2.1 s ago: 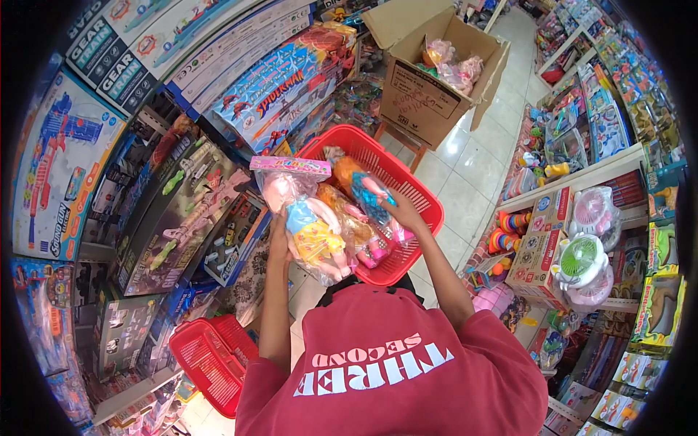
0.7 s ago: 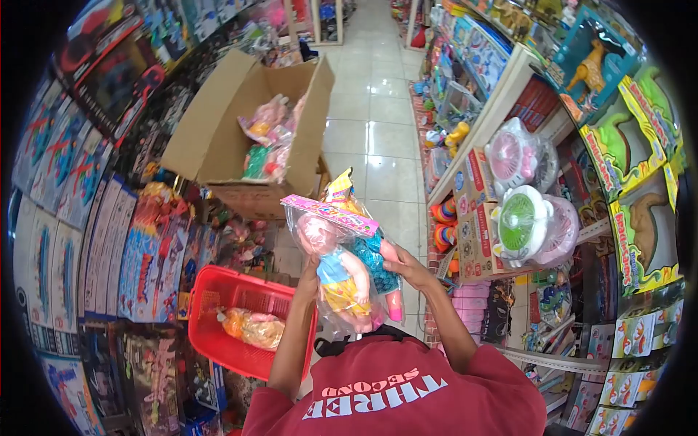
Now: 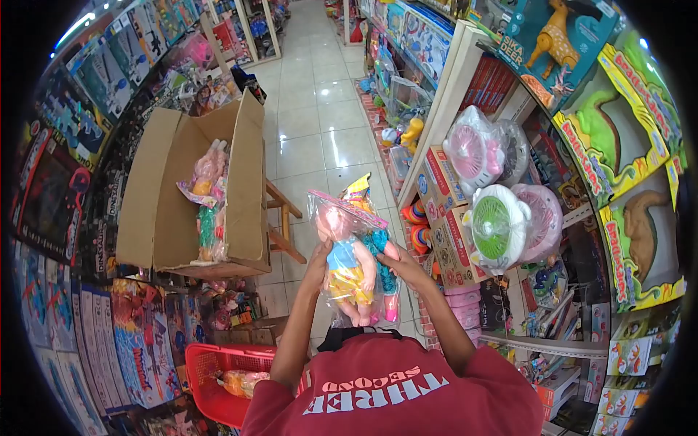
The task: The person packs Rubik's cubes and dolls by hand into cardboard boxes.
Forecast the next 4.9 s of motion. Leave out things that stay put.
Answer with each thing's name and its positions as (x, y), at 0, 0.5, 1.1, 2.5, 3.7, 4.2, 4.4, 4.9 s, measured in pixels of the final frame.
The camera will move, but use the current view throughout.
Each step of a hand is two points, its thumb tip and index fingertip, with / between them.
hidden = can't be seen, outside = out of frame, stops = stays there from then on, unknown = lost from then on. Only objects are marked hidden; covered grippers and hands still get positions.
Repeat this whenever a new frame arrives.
bagged baby doll in blue top and yellow shorts: (347, 262) (318, 192) (295, 134) (162, 188) (185, 145) (211, 142) (231, 151) (239, 157)
bagged orange-haired doll in blue dress: (377, 249) (341, 179) (319, 124) (170, 118) (222, 166) stops
left hand: (328, 237)/(344, 235) (303, 169)/(311, 175) (280, 118)/(285, 123) (142, 204)/(149, 199) (177, 148)/(171, 158) (177, 176)/(182, 180) (194, 173)/(189, 179) (234, 174)/(218, 162)
right hand: (378, 255)/(374, 242) (340, 187)/(338, 185) (318, 122)/(319, 123) (180, 102)/(171, 103) (192, 138)/(186, 146) (205, 137)/(201, 146) (227, 148)/(222, 158) (237, 159)/(229, 167)

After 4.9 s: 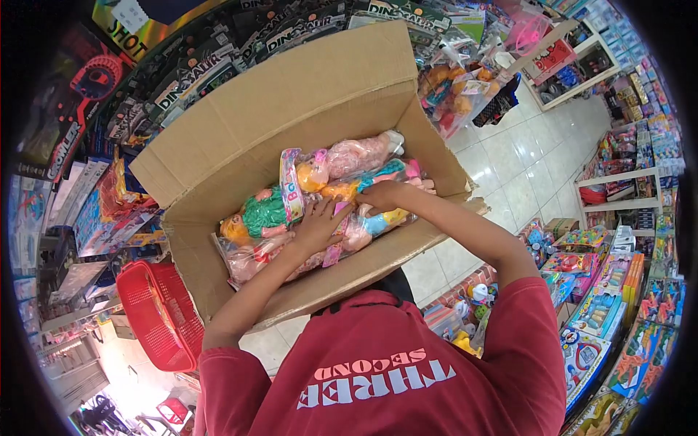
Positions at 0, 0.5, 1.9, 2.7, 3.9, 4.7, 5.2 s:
bagged orange-haired doll in gold dress: hidden hidden (157, 334) (168, 306) (148, 337) (241, 365) (273, 339)
left hand: (341, 238)/(350, 204) (337, 300)/(344, 276) (221, 381)/(227, 375) (171, 316)/(161, 307) (128, 349)/(129, 335) (206, 405)/(204, 382) (229, 413)/(204, 367)
right hand: (371, 218)/(359, 203) (394, 262)/(380, 236) (234, 348)/(240, 347) (171, 326)/(170, 308) (143, 358)/(141, 344) (237, 413)/(244, 389) (263, 403)/(273, 381)

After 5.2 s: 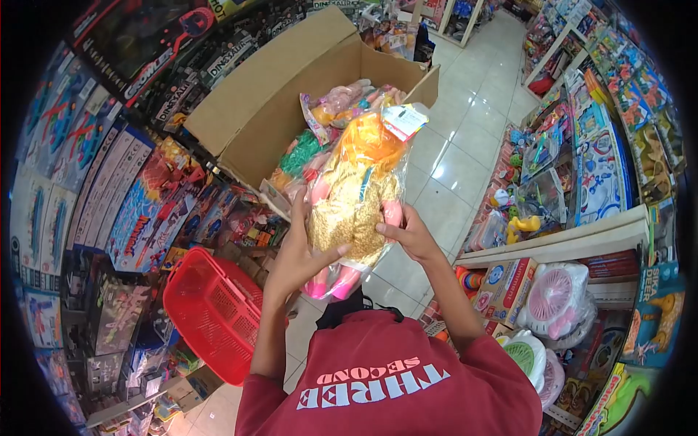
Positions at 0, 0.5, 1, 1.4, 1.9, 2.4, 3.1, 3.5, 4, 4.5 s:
bagged orange-haired doll in gold dress: (354, 198) (316, 121) (340, 152) (341, 150) (333, 141) stops
large long cardboard box: (322, 125) (322, 125) (322, 125) (322, 125) (327, 134) (314, 126) (306, 128) (314, 128) (313, 133) (325, 128)
left hand: (347, 244)/(304, 187) (303, 127)/(284, 95) (319, 163)/(313, 126) (317, 167)/(315, 131) (338, 199)/(336, 171) (292, 176)/(295, 162) (221, 151)/(210, 145) (225, 162)/(228, 154) (237, 169)/(213, 153) (241, 165)/(217, 151)
right hand: (378, 227)/(376, 206) (357, 121)/(362, 122) (371, 130)/(373, 123) (376, 143)/(388, 127) (387, 179)/(389, 173) (376, 137)/(370, 132) (323, 145)/(327, 138) (325, 145)/(329, 138) (330, 139)/(334, 135) (388, 87)/(392, 77)

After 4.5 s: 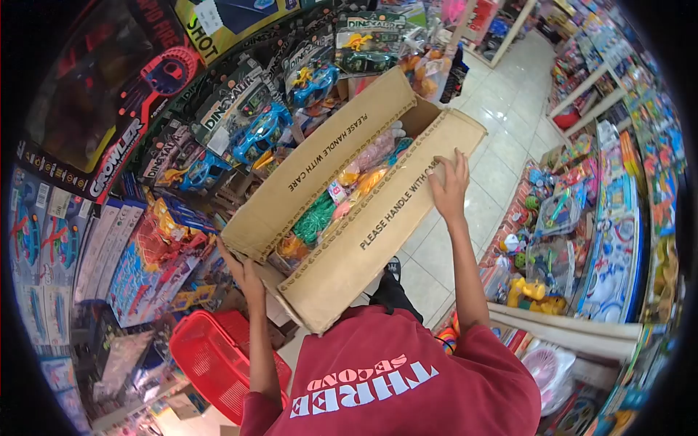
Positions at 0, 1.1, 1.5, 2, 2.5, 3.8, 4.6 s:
large long cardboard box: (347, 198) (352, 193) (365, 198) (420, 198) (492, 181) (533, 124) (524, 137)
left hand: (249, 259)/(219, 238) (266, 279)/(261, 276) (263, 265)/(262, 265) (308, 202)/(303, 212) (434, 124)/(425, 132) (515, 67)/(510, 66) (519, 94)/(516, 95)
right hand: (431, 173)/(439, 158) (434, 120)/(440, 113) (463, 142)/(471, 141) (523, 199)/(530, 205) (555, 218)/(558, 225) (565, 180)/(565, 189) (544, 176)/(542, 181)

